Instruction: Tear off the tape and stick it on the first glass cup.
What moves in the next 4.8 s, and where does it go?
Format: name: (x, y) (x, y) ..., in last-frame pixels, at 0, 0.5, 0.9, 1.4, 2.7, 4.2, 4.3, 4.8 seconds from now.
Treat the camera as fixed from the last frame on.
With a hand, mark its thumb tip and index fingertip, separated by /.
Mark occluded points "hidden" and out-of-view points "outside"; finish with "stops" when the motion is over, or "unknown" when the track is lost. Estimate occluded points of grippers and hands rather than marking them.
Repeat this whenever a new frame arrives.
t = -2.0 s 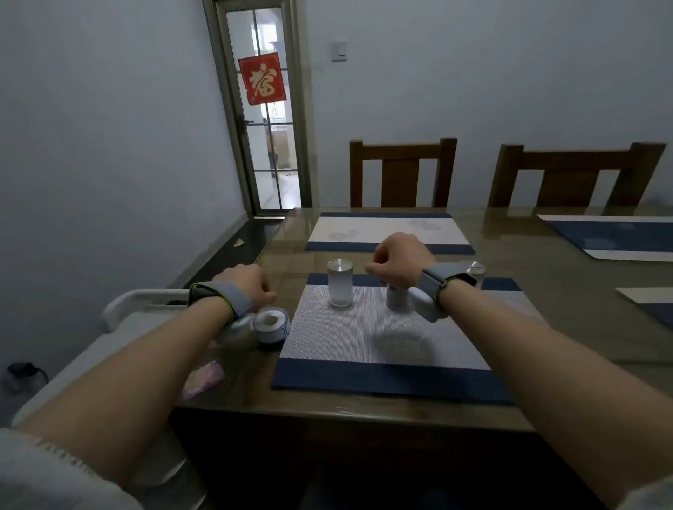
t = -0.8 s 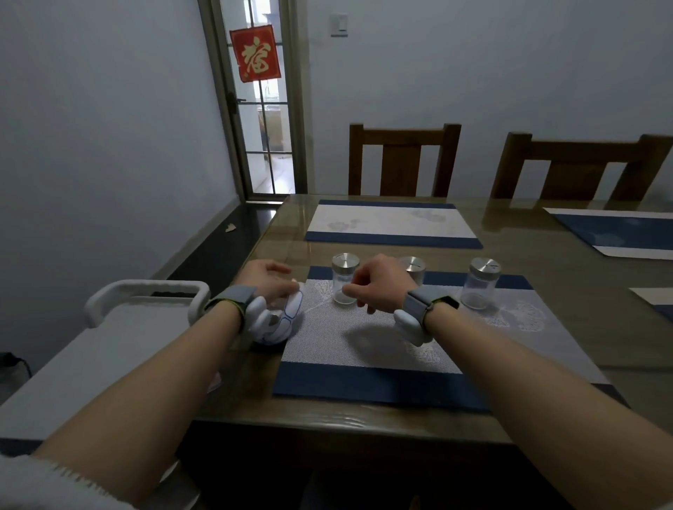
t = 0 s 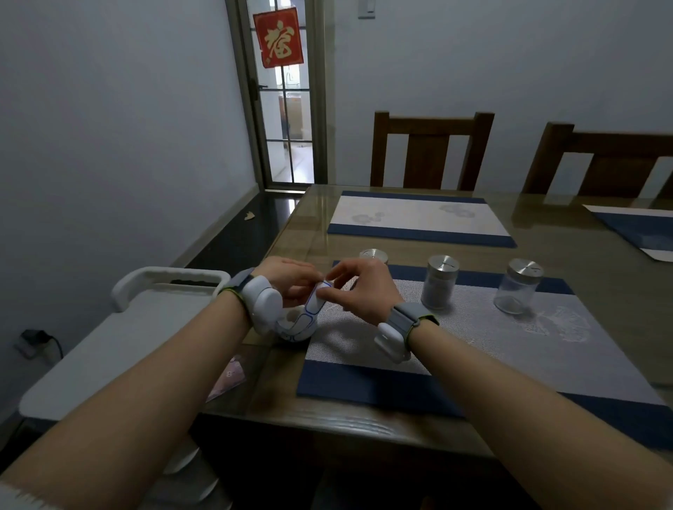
roll of blue-bordered white labels: (297, 326) (296, 326) (297, 326) (300, 325) (323, 326) stops
clear glass jar with metal lid: (372, 262) (372, 262) (372, 262) (372, 262) (378, 274) (395, 264) stops
white label with blue border: hidden hidden hidden (323, 299) (404, 234) (393, 263) stops
left hand: (322, 281)/(322, 279) (321, 286)/(316, 288) (326, 287)/(321, 289) (327, 285)/(325, 285) (380, 275)/(360, 247) (389, 238)/(383, 254) stops
right hand: (317, 290)/(326, 280) (319, 290)/(322, 282) (324, 291)/(331, 286) (331, 290)/(336, 287) (410, 236)/(413, 235) (402, 259)/(408, 258) stops

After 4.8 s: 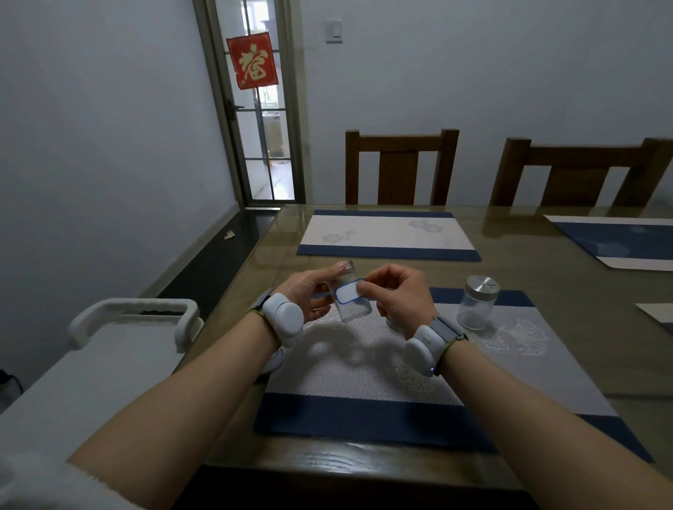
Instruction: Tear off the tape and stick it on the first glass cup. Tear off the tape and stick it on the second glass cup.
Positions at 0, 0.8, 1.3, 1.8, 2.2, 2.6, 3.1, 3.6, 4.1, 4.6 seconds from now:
clear glass jar with metal lid: (349, 291) (348, 293) (348, 294) (347, 292) (347, 289) (348, 288) (333, 295) (334, 300) (325, 299) (325, 299)
white label with blue border: (349, 291) (349, 291) (348, 292) (348, 289) (350, 286) (349, 285) (333, 301) (332, 309) stops
left hand: (344, 266)/(343, 280) (343, 266)/(344, 278) (344, 268)/(346, 281) (341, 265)/(343, 277) (342, 264)/(343, 276) (343, 265)/(340, 276) (338, 284)/(330, 265) (341, 297)/(335, 271) (323, 293)/(309, 271) (273, 322)/(271, 326)
right hand: (357, 286)/(364, 286) (355, 284)/(364, 285) (354, 284)/(363, 286) (348, 281)/(355, 278) (342, 286)/(355, 276) (338, 287)/(357, 276) (344, 318)/(351, 317) (347, 336)/(343, 329) (337, 336)/(332, 332) (289, 347)/(279, 337)

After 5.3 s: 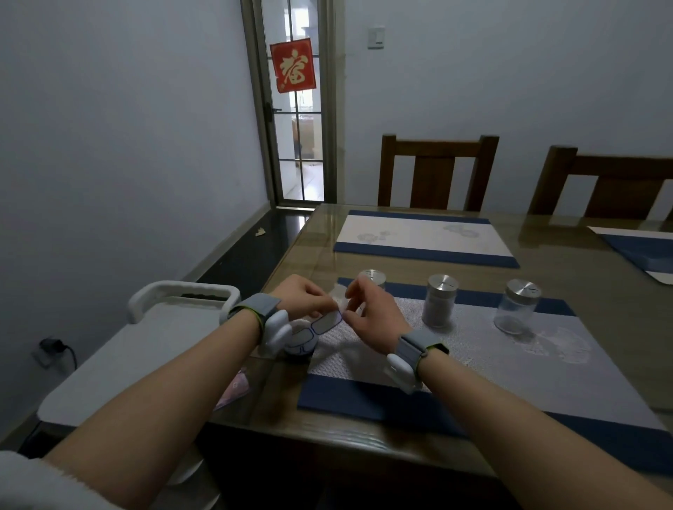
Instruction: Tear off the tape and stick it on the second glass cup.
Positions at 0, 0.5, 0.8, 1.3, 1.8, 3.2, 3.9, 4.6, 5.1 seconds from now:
roll of blue-bordered white labels: (299, 339) (298, 339) (299, 340) (300, 341) (300, 342) (307, 344) (351, 338) stops
white label with blue border: hidden (325, 313) (325, 314) (326, 315) (328, 315) (341, 314) (409, 286) (483, 275) (477, 279)
left hand: (337, 304)/(335, 310) (330, 297)/(322, 307) (327, 297)/(328, 294) (330, 298)/(328, 303) (337, 300)/(331, 310) (328, 294)/(325, 302) (373, 273)/(371, 268) (460, 295)/(452, 284) (450, 277)/(426, 268)
right hand: (342, 308)/(345, 297) (327, 309)/(332, 295) (330, 305)/(332, 299) (333, 305)/(340, 305) (335, 306)/(340, 303) (354, 316)/(355, 317) (419, 282)/(422, 282) (497, 275)/(499, 275) (489, 280)/(494, 280)

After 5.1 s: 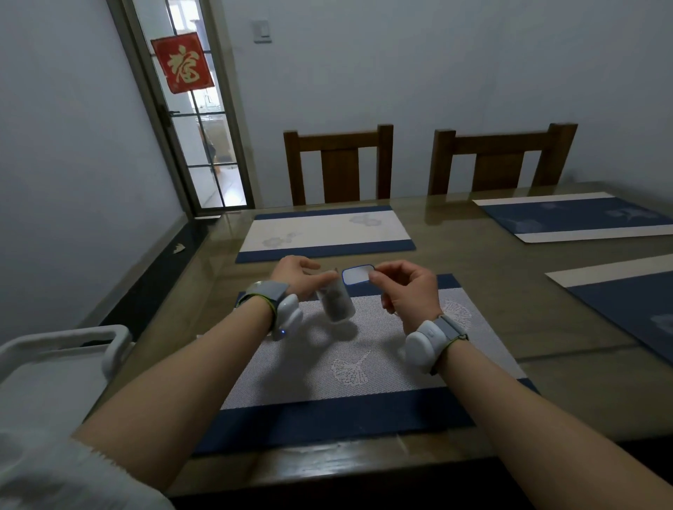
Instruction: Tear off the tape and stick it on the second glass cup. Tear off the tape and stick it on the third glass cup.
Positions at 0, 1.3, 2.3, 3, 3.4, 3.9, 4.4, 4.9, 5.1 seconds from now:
roll of blue-bordered white labels: (192, 381) (192, 381) (192, 381) (192, 381) (192, 381) (192, 381) (192, 381) (192, 381) (174, 395)
white label with blue border: (359, 274) (334, 294) (330, 291) (336, 289) (326, 301) (328, 307) stops
left hand: (339, 276)/(320, 269) (330, 267)/(314, 260) (321, 268)/(314, 272) (324, 267)/(314, 272) (331, 277)/(311, 253) (336, 290)/(323, 257) (307, 279)/(296, 254) (241, 339)/(213, 352) (237, 359)/(211, 370)
right hand: (369, 274)/(373, 273) (343, 289)/(348, 287) (334, 286)/(338, 280) (324, 298)/(342, 275) (358, 300)/(355, 296) (347, 316)/(345, 306) (343, 323)/(332, 321) (284, 344)/(274, 341) (274, 349)/(263, 349)

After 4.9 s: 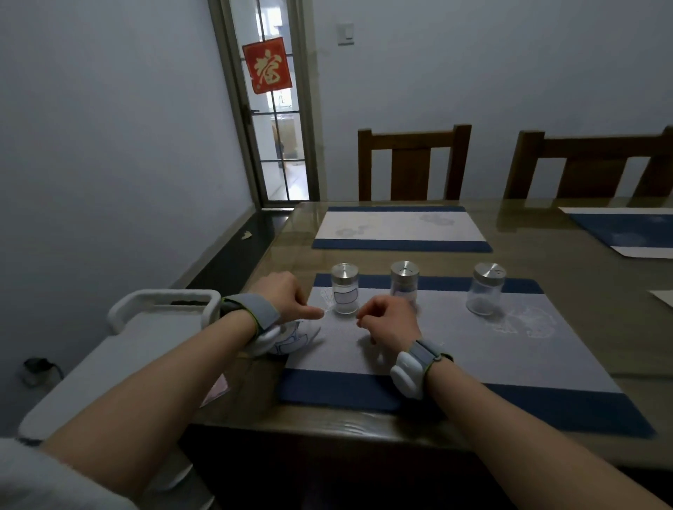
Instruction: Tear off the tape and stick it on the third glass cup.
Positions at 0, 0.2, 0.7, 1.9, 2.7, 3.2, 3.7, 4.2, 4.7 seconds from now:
white label with blue border: hidden hidden hidden (292, 325) (303, 322) (332, 310) (418, 285) (514, 288) (527, 289)
left hand: (325, 311)/(299, 319) (320, 328)/(296, 335) (309, 302)/(304, 313) (298, 312)/(290, 317) (289, 302)/(292, 306) (286, 291)/(291, 296) (379, 262)/(378, 252) (492, 286)/(473, 253) (506, 290)/(490, 272)
right hand: (362, 321)/(356, 317) (353, 325)/(345, 322) (322, 318)/(323, 314) (296, 317)/(300, 309) (317, 320)/(318, 322) (344, 310)/(344, 311) (429, 285)/(431, 284) (530, 286)/(532, 285) (541, 287)/(545, 286)

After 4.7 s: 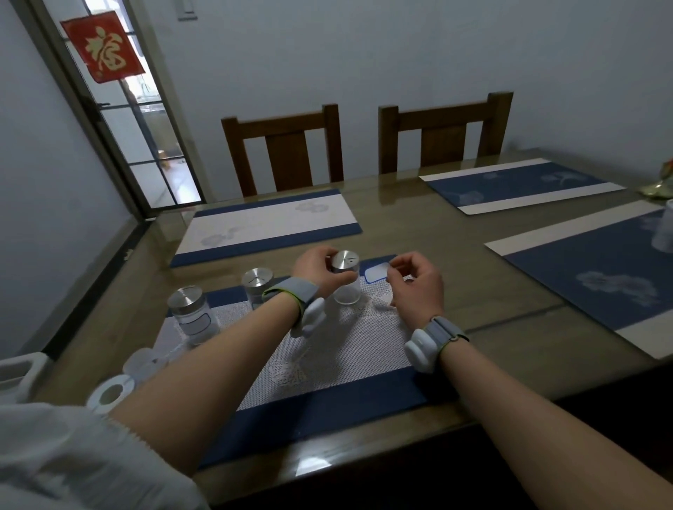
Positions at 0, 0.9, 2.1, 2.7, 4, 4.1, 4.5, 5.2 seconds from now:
white label with blue border: (376, 272) (337, 267) (338, 268) (341, 266) (341, 276) (341, 277) (342, 282) (340, 283)
left hand: (361, 278)/(348, 260) (339, 251)/(337, 257) (335, 251)/(335, 260) (334, 251)/(333, 259) (339, 255)/(332, 248) (343, 258)/(332, 247) (347, 269)/(338, 249) (345, 260)/(323, 236)
right hand: (390, 267)/(389, 267) (349, 259)/(352, 259) (345, 259)/(348, 257) (331, 266)/(350, 250) (359, 275)/(354, 268) (359, 279)/(352, 272) (359, 288)/(353, 276) (357, 296)/(349, 294)

